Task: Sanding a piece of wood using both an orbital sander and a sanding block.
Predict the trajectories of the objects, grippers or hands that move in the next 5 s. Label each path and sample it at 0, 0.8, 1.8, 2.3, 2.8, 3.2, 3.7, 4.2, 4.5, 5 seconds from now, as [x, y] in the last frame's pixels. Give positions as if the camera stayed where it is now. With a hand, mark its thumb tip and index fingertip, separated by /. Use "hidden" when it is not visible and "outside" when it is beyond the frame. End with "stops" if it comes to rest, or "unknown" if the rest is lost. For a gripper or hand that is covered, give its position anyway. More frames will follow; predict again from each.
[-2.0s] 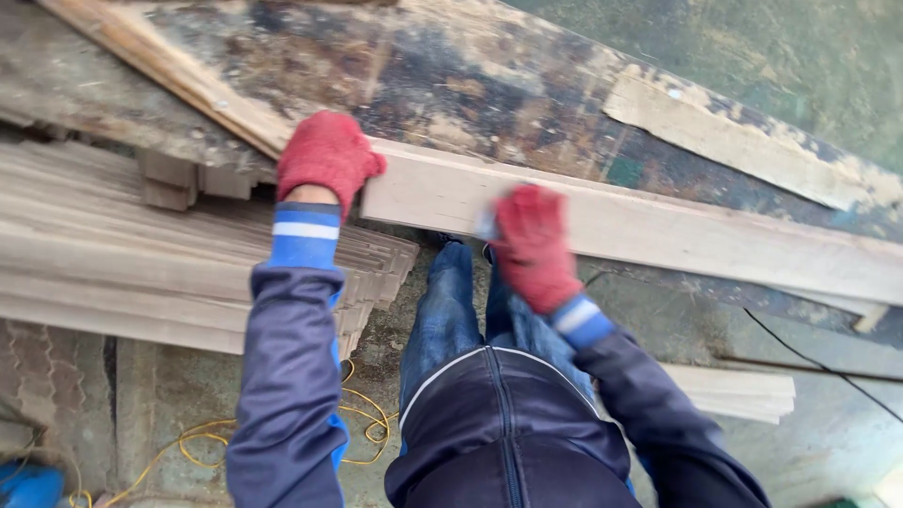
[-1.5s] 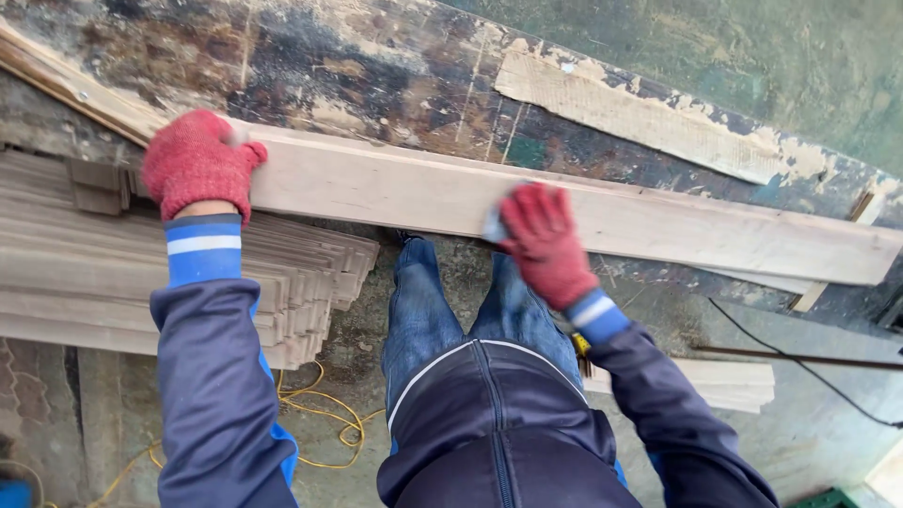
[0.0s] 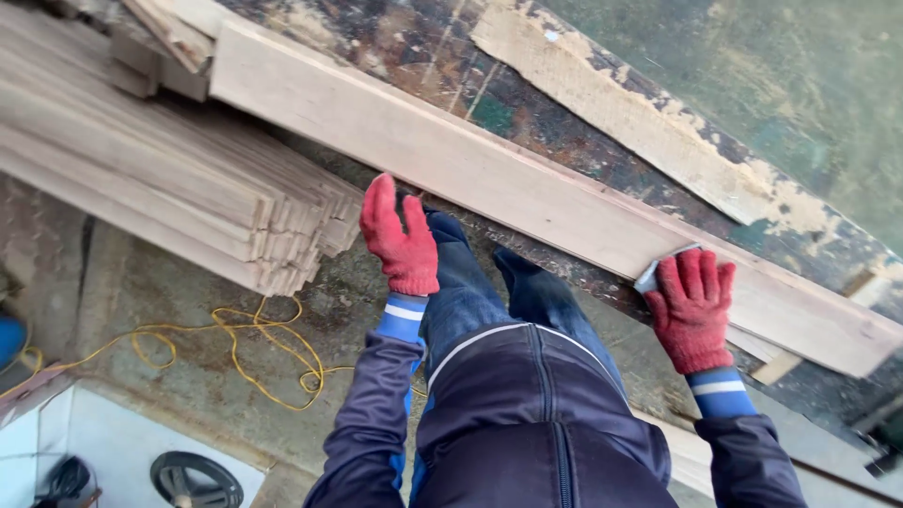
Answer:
long pale wooden plank: [543, 200] [543, 200] [543, 200] [516, 208] [507, 193] [509, 191] [513, 193] [528, 197] [530, 194] [536, 196]
small blue-grey sanding block: [669, 274] [701, 296] [654, 298] [648, 270] [556, 229] [441, 169] [546, 221] [625, 251] [508, 194] [754, 315]
left hand: [413, 194]/[386, 173] [678, 373]/[674, 313] [353, 284]/[272, 267] [459, 107]/[426, 39] [461, 106]/[424, 36] [448, 96]/[421, 35] [456, 97]/[428, 34] [457, 97]/[432, 33] [457, 91]/[427, 31] [583, 150]/[565, 99]
right hand: [641, 295]/[664, 262] [704, 326]/[729, 279] [640, 313]/[668, 284] [618, 285]/[645, 248] [533, 252]/[542, 215] [431, 205]/[426, 162] [524, 236]/[536, 195] [590, 266]/[608, 230] [495, 226]/[500, 183] [721, 328]/[743, 296]

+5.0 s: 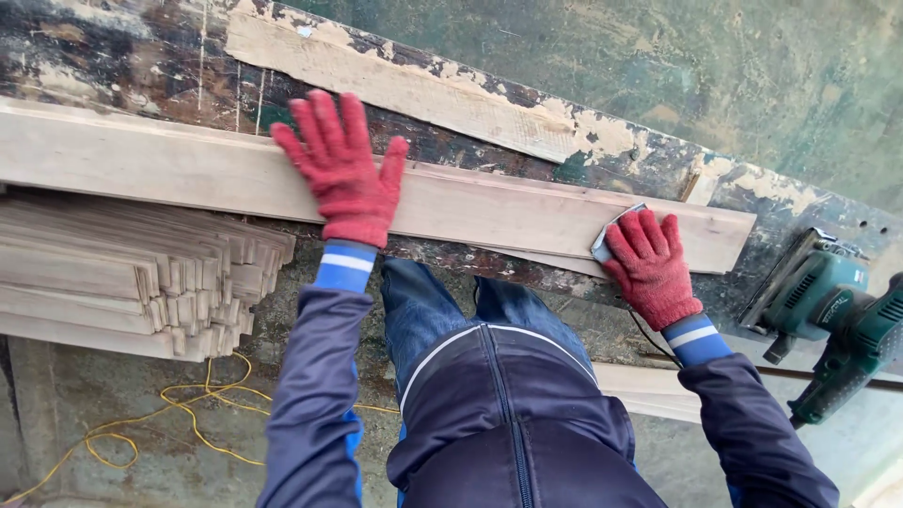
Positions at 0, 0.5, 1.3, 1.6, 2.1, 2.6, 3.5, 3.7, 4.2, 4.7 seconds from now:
long pale wooden plank: [374, 193] [376, 192] [397, 193] [396, 193] [402, 192] [389, 191] [440, 180] [449, 177] stops
small blue-grey sanding block: [622, 237] [444, 215] [479, 213] [662, 236] [523, 217] [491, 215] [586, 212] [638, 219] [664, 210] [711, 217]
left hand: [401, 135]/[349, 95] [410, 148]/[364, 99] [411, 145]/[366, 100] [404, 144]/[362, 100] [400, 142]/[357, 96] [396, 138]/[352, 90] [529, 166]/[505, 110] [529, 164]/[509, 108] [527, 158]/[505, 104] [525, 204]/[521, 130]
right hand: [600, 259]/[606, 223] [448, 245]/[426, 212] [472, 238]/[458, 215] [631, 257]/[640, 229] [509, 243]/[502, 217] [478, 238]/[467, 217] [562, 238]/[555, 215] [612, 238]/[615, 205] [641, 218]/[627, 206] [673, 235]/[700, 204]

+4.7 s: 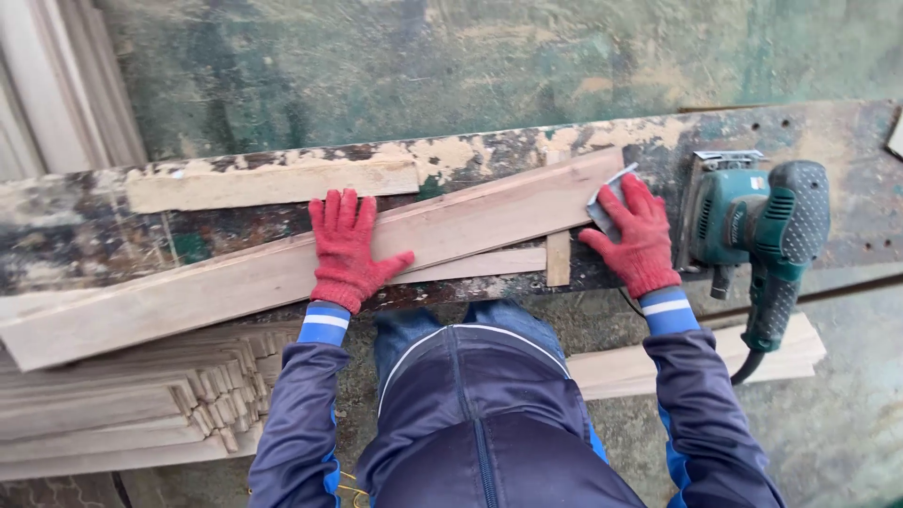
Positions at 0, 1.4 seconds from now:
long pale wooden plank: [325, 260] [297, 282]
small blue-grey sanding block: [614, 202] [487, 308]
left hand: [410, 255]/[371, 199] [325, 292]/[307, 266]
right hand: [586, 231]/[597, 194] [503, 313]/[510, 304]

